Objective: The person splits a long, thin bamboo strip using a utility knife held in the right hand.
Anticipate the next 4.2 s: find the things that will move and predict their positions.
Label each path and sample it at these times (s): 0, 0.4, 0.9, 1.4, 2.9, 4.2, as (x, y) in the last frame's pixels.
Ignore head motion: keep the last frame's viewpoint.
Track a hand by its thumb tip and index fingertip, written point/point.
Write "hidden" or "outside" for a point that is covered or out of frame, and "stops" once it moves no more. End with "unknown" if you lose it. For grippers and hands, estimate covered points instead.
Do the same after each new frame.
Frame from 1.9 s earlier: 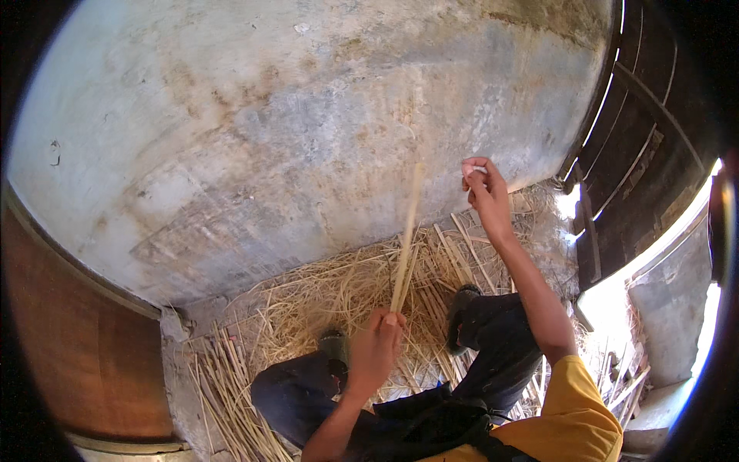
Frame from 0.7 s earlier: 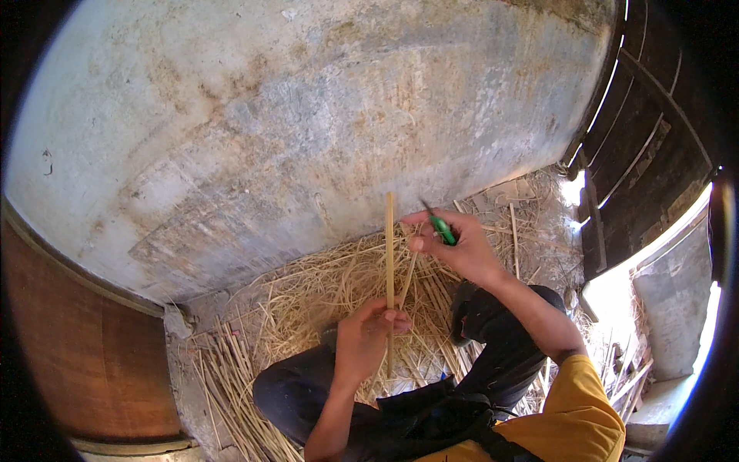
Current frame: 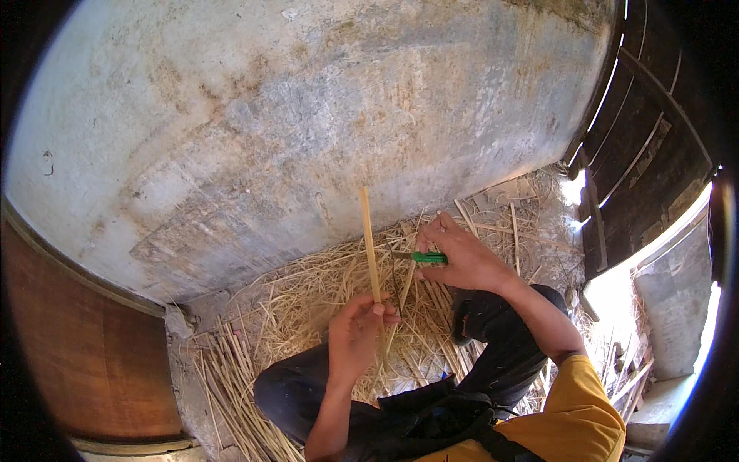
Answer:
long thin bamboo strip: (373, 268) (363, 267) (364, 267) (388, 268) (380, 263) (378, 260)
green utility knife: (427, 258) (432, 248) (430, 246) (428, 253) (411, 278) (415, 269)
left hand: (381, 308)/(385, 296) (375, 305)/(379, 296) (377, 306)/(380, 294) (399, 312)/(396, 303) (380, 304)/(387, 299) (377, 305)/(388, 309)
right hand: (427, 272)/(410, 230) (430, 262)/(416, 225) (421, 254)/(414, 225) (394, 277)/(396, 271) (396, 292)/(395, 271) (401, 283)/(404, 263)

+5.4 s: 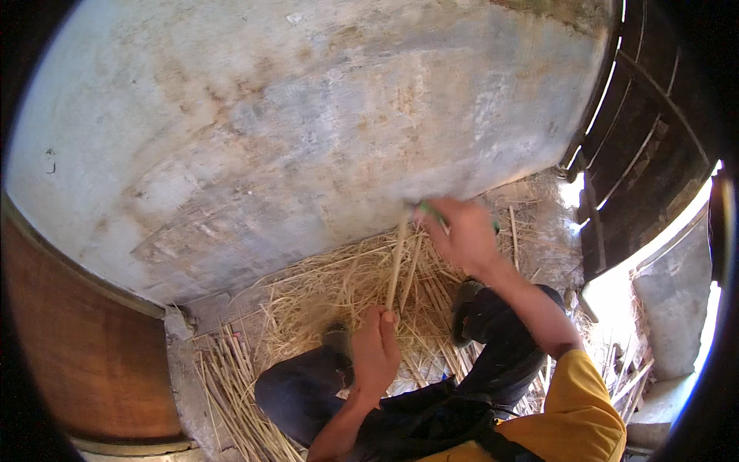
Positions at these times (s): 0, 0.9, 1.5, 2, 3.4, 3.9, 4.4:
long thin bamboo strip: (394, 275) (393, 278) (393, 275) (394, 272) (379, 273) stops
green utility knife: (439, 215) (448, 221) (449, 222) (455, 218) (417, 263) (426, 253) (428, 253)
left hand: (386, 315)/(387, 317) (382, 308)/(376, 314) (384, 309)/(377, 313) (384, 307)/(377, 311) (374, 305)/(387, 306) stops
right hand: (421, 220)/(425, 211) (420, 234)/(413, 218) (422, 234)/(412, 213) (422, 230)/(421, 205) (407, 273)/(414, 255) (413, 263)/(421, 247) (415, 264)/(422, 248)

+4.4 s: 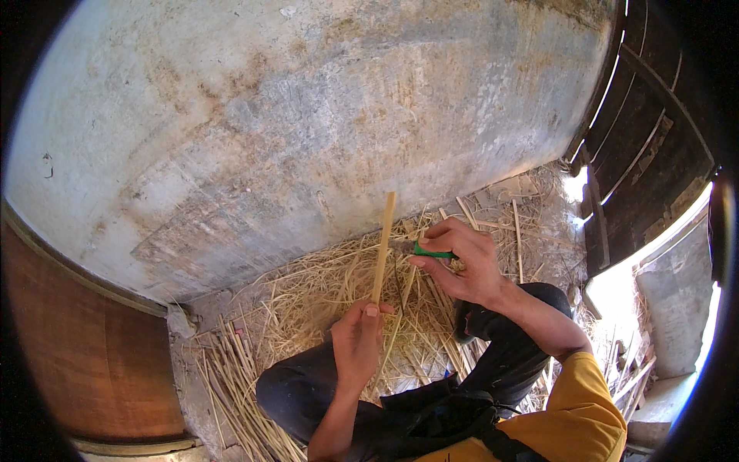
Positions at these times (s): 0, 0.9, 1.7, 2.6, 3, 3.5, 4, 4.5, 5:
long thin bamboo strip: (380, 269) (391, 270) (381, 264) (381, 268) (398, 266) (406, 272) (405, 274) (400, 279) (402, 280)
green utility knife: (431, 252) (436, 244) (426, 273) (437, 251) (468, 192) (456, 217) (452, 223) (439, 239) (442, 236)
left hand: (371, 304)/(388, 310) (380, 307)/(382, 308) (377, 306)/(384, 310) (377, 308)/(378, 314) (389, 310)/(390, 314) (396, 309)/(394, 307) stops
right hand: (417, 263)/(425, 247) (422, 250)/(432, 236) (399, 293)/(401, 280) (415, 257)/(416, 246) (460, 187)/(461, 181) (428, 224)/(426, 221) (425, 228)/(425, 224) (412, 250)/(412, 247) (412, 254)/(411, 244)

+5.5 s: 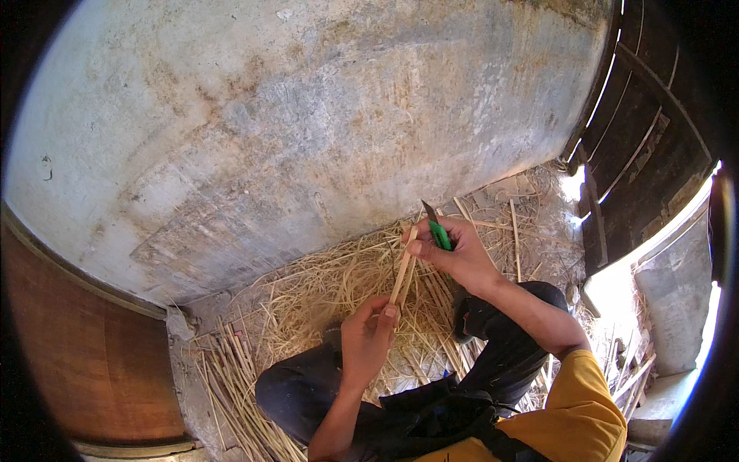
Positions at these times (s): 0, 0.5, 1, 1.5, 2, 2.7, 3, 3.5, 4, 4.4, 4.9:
long thin bamboo strip: (400, 278) (382, 276) (372, 267) (374, 267) (372, 268) (373, 266) (373, 265) (391, 273) (402, 278) (391, 276) (373, 270)
green utility knife: (439, 233) (422, 253) (401, 279) (407, 280) (416, 280) (413, 276) (412, 274) (469, 195) (437, 231) (436, 235) (410, 283)
left hand: (392, 307)/(397, 300) (382, 303)/(392, 301) (372, 300)/(384, 299) (374, 301)/(381, 303) (373, 303)/(374, 302) (372, 304)/(374, 302) (373, 304)/(375, 302) (386, 307)/(398, 315) (393, 304)/(406, 309) (385, 304)/(400, 309) (376, 301)/(387, 304)
right hand: (410, 248)/(407, 241) (415, 260)/(421, 235) (397, 295)/(397, 283) (395, 302)/(397, 288) (393, 302)/(398, 291) (394, 297)/(397, 287) (398, 294)/(396, 285) (453, 194)/(454, 186) (409, 249)/(406, 241) (410, 247)/(406, 228) (394, 296)/(401, 280)

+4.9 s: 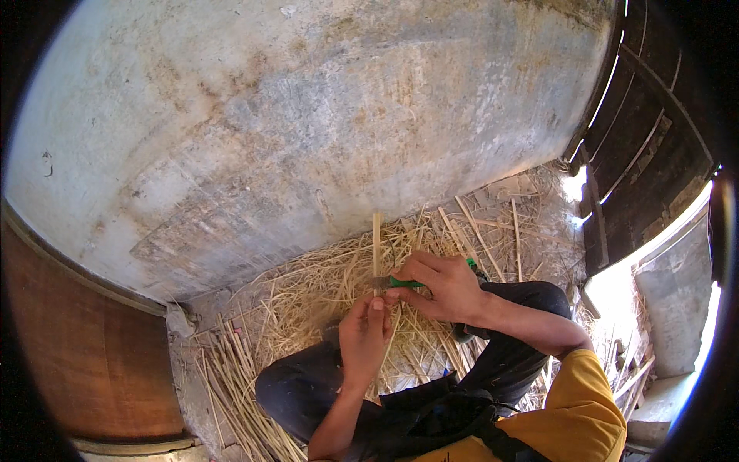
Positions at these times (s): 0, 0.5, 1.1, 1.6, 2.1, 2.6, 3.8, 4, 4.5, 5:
long thin bamboo strip: (376, 268) (372, 265) (381, 274) (406, 274) (398, 272) (391, 276) (386, 270) (381, 262) stops
green utility knife: (413, 281) (414, 279) (424, 239) (463, 187) (445, 210) (442, 208) (430, 239) (418, 266) (417, 272) (416, 265)
left hand: (378, 299)/(390, 302) (374, 301)/(378, 305) (382, 302)/(384, 304) (402, 302)/(410, 309) (388, 297)/(399, 294) (383, 299)/(395, 296) (383, 296)/(394, 297) (378, 295)/(391, 302) (377, 298)/(387, 306) (377, 298)/(383, 306)
right hand: (397, 294)/(404, 278) (392, 290)/(397, 277) (401, 245)/(410, 233) (450, 168)/(446, 168) (416, 217)/(412, 216) (409, 223)/(404, 210) (415, 248)/(418, 227) (405, 278)/(410, 257) (401, 285)/(406, 267) (402, 275)/(408, 261)

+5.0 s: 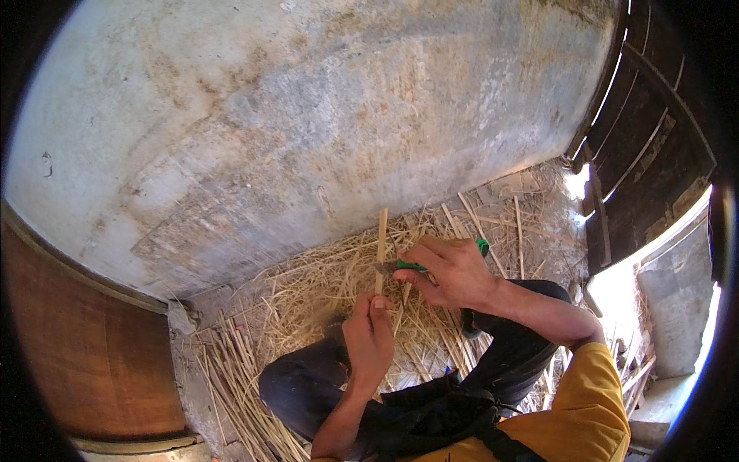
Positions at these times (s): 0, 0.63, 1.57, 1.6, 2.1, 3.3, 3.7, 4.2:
long thin bamboo strip: (380, 259) (406, 278) (400, 273) (400, 273) (385, 272) (377, 261) (383, 272) (383, 270)
green utility knife: (418, 264) (458, 170) (455, 221) (455, 220) (433, 235) (418, 268) (427, 238) (429, 233)
left hand: (378, 298)/(384, 306) (397, 313)/(399, 318) (395, 301)/(401, 303) (395, 302)/(401, 303) (384, 298)/(389, 295) (376, 299)/(380, 303) (381, 300)/(383, 302) (383, 301)/(382, 301)
right hand: (404, 274)/(410, 261) (443, 178)/(446, 170) (421, 230)/(419, 221) (421, 229)/(419, 221) (419, 238)/(421, 219) (406, 277)/(406, 264) (412, 251)/(415, 235) (413, 241)/(420, 228)

